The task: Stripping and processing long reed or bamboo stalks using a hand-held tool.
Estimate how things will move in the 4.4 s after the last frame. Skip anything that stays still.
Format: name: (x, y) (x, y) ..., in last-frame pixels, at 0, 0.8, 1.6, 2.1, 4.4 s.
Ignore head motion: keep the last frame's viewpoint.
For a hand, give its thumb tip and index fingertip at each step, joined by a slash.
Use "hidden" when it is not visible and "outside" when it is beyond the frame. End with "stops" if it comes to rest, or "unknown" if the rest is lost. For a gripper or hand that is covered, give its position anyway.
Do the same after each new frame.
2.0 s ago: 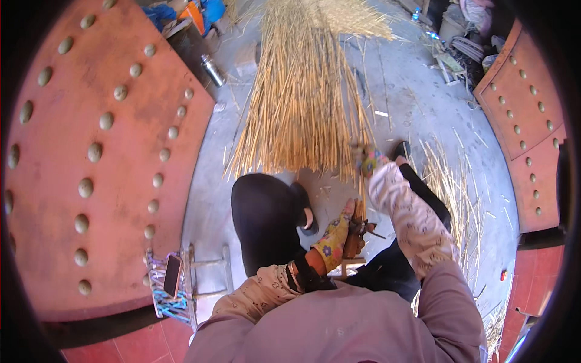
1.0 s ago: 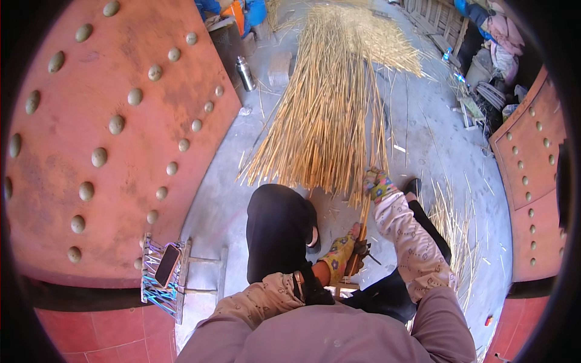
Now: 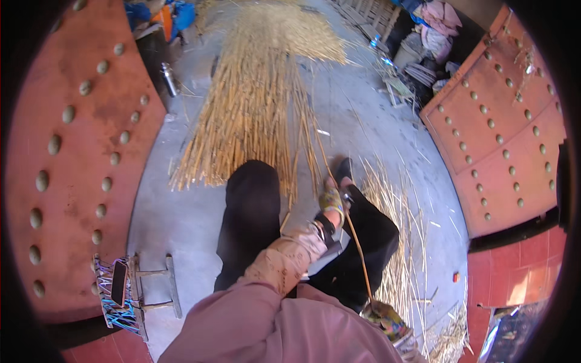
wooden reed stripping tool: (342, 197) (336, 179) (346, 198) (345, 206) (254, 163)
long reed stalk: (336, 186) (328, 156) (335, 155) (340, 183) hidden
left hand: (331, 181)/(338, 192) (330, 161)/(339, 170) (334, 176)/(342, 188) (328, 185)/(332, 193) (236, 146)/(258, 161)
right hand: (369, 307)/(367, 312) (379, 298)/(373, 304) (362, 247)/(354, 255) (370, 268)/(360, 274) (280, 219)/(276, 210)

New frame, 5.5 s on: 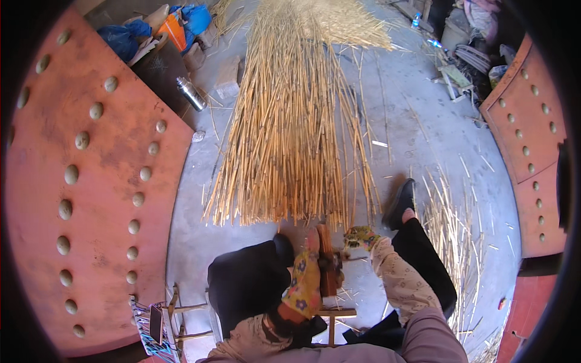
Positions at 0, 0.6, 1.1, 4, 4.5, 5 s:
wooden reed stripping tool: (328, 261) (354, 306) (342, 335) (383, 253) (323, 217) (304, 252)
long reed stalk: (345, 172) (396, 225) (438, 235) (382, 255) hidden hidden
left hand: (313, 235)/(338, 254) (359, 279)/(364, 300) (348, 310)/(357, 325) (370, 237)/(355, 226) (299, 193)/(318, 206) (280, 225)/(312, 244)
right hand: (348, 236)/(346, 234) (384, 278)/(367, 275) (495, 159)/(484, 164) (389, 332)/(378, 334) (469, 310)/(479, 297) (366, 231)/(369, 229)

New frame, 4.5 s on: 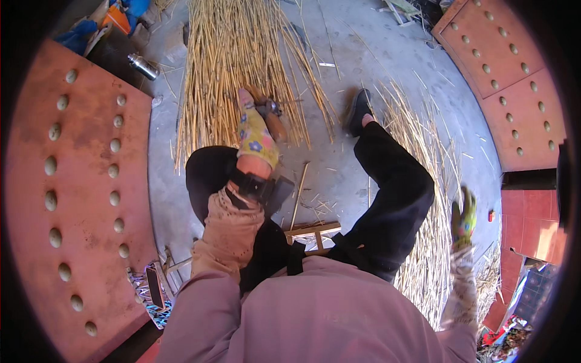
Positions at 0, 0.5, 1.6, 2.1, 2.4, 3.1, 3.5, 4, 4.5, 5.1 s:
wooden reed stripping tool: (269, 112) (252, 133) (311, 175) (340, 198) (350, 209) (329, 211) (288, 234) (314, 184) hidden hidden
long reed stalk: hidden (313, 86) (308, 92) (312, 103) (334, 52) (352, 97) (325, 88) (312, 91) hidden hidden
left hand: (242, 93)/(263, 105) (228, 117)/(259, 128) (296, 153)/(318, 164) (330, 168)/(344, 187) (348, 182)/(356, 182) (315, 183)/(340, 203) (277, 200)/(301, 223) (285, 187)/(306, 193) (395, 119)/(402, 133) (436, 127)/(436, 140)
right hand: (453, 203)/(460, 188) (331, 146)/(334, 145) (346, 206)/(341, 205) (340, 264)/(334, 258) (341, 273)/(338, 270) (351, 99)/(334, 107) (328, 30)/(312, 35) (326, 86)/(323, 96) (403, 198)/(425, 181) (396, 185)/(418, 164)

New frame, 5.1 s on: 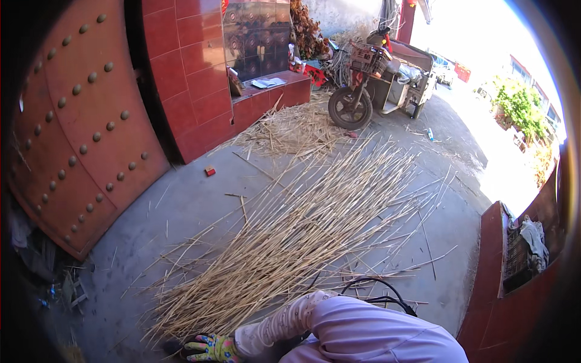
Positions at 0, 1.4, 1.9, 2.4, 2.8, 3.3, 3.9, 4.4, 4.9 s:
left hand: (155, 351)/(163, 344) outside outside outside outside outside outside unknown
right hand: outside/(189, 359) outside (250, 336)/(249, 337) (277, 300)/(278, 312) outside outside (235, 358)/(241, 362) (278, 308)/(278, 310) (266, 263)/(263, 266)

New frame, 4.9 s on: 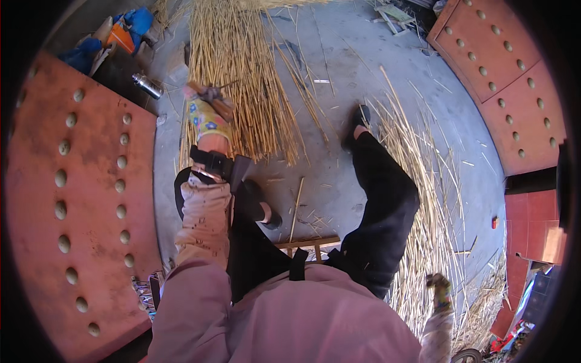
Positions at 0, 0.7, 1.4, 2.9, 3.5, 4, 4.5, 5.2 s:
wooden reed stripping tool: (212, 97) (213, 133) (253, 136) (284, 241) (290, 198) (300, 123) (300, 129) (291, 138)
long reed stalk: hidden (311, 107) (300, 100) (332, 103) (294, 85) (241, 44) (266, 102) (260, 121)
left hand: (186, 87)/(205, 93) (195, 147)/(211, 154) (236, 119)/(252, 130) (276, 210)/(293, 234) (275, 164)/(292, 188) (271, 103)/(295, 116) (282, 128)/(301, 135) (269, 134)/(285, 130)
right hand: (430, 275)/(428, 269) (335, 153)/(337, 154) (337, 141)/(327, 144) (343, 61)/(328, 71) (298, 76)/(290, 78) (321, 172)/(317, 178) (381, 239)/(371, 243) (371, 246)/(359, 245)

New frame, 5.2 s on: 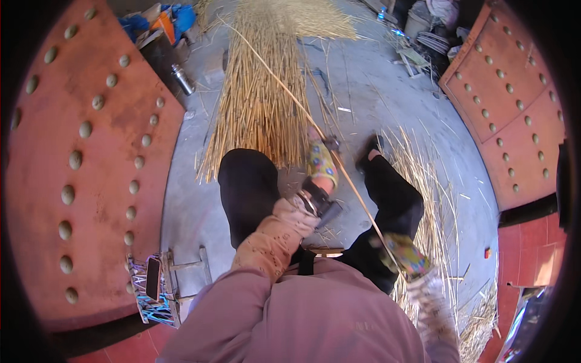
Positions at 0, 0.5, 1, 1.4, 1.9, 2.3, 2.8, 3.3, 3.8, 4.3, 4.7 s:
wooden reed stripping tool: (330, 145) (308, 134) (304, 142) (353, 162) (286, 110) (283, 120) (287, 127) (311, 155) (351, 210) (344, 226) (355, 206)
long reed stalk: (312, 123) (319, 153) (323, 172) (350, 159) hidden hidden hidden hidden hidden hidden hidden
long reed stalk: hidden hidden hidden hidden hidden (327, 92) (328, 95) (322, 95) (376, 131) (418, 143) (406, 126)
left hand: (313, 137)/(326, 138) (291, 126)/(307, 130) (292, 127)/(307, 134) (341, 147)/(351, 154) (259, 95)/(278, 104) (267, 103)/(282, 112) (272, 111)/(294, 128) (299, 132)/(312, 147) (356, 187)/(367, 197) (351, 199)/(356, 217) (360, 175)/(358, 205)
right hand: (390, 241)/(378, 241) (405, 277)/(396, 281) (389, 280)/(388, 286) (387, 228)/(376, 232) (449, 279)/(449, 275) (383, 154)/(376, 152) (359, 167)/(361, 161) (328, 173)/(326, 173) (377, 154)/(361, 155) (433, 111)/(423, 108) (395, 119)/(390, 123)

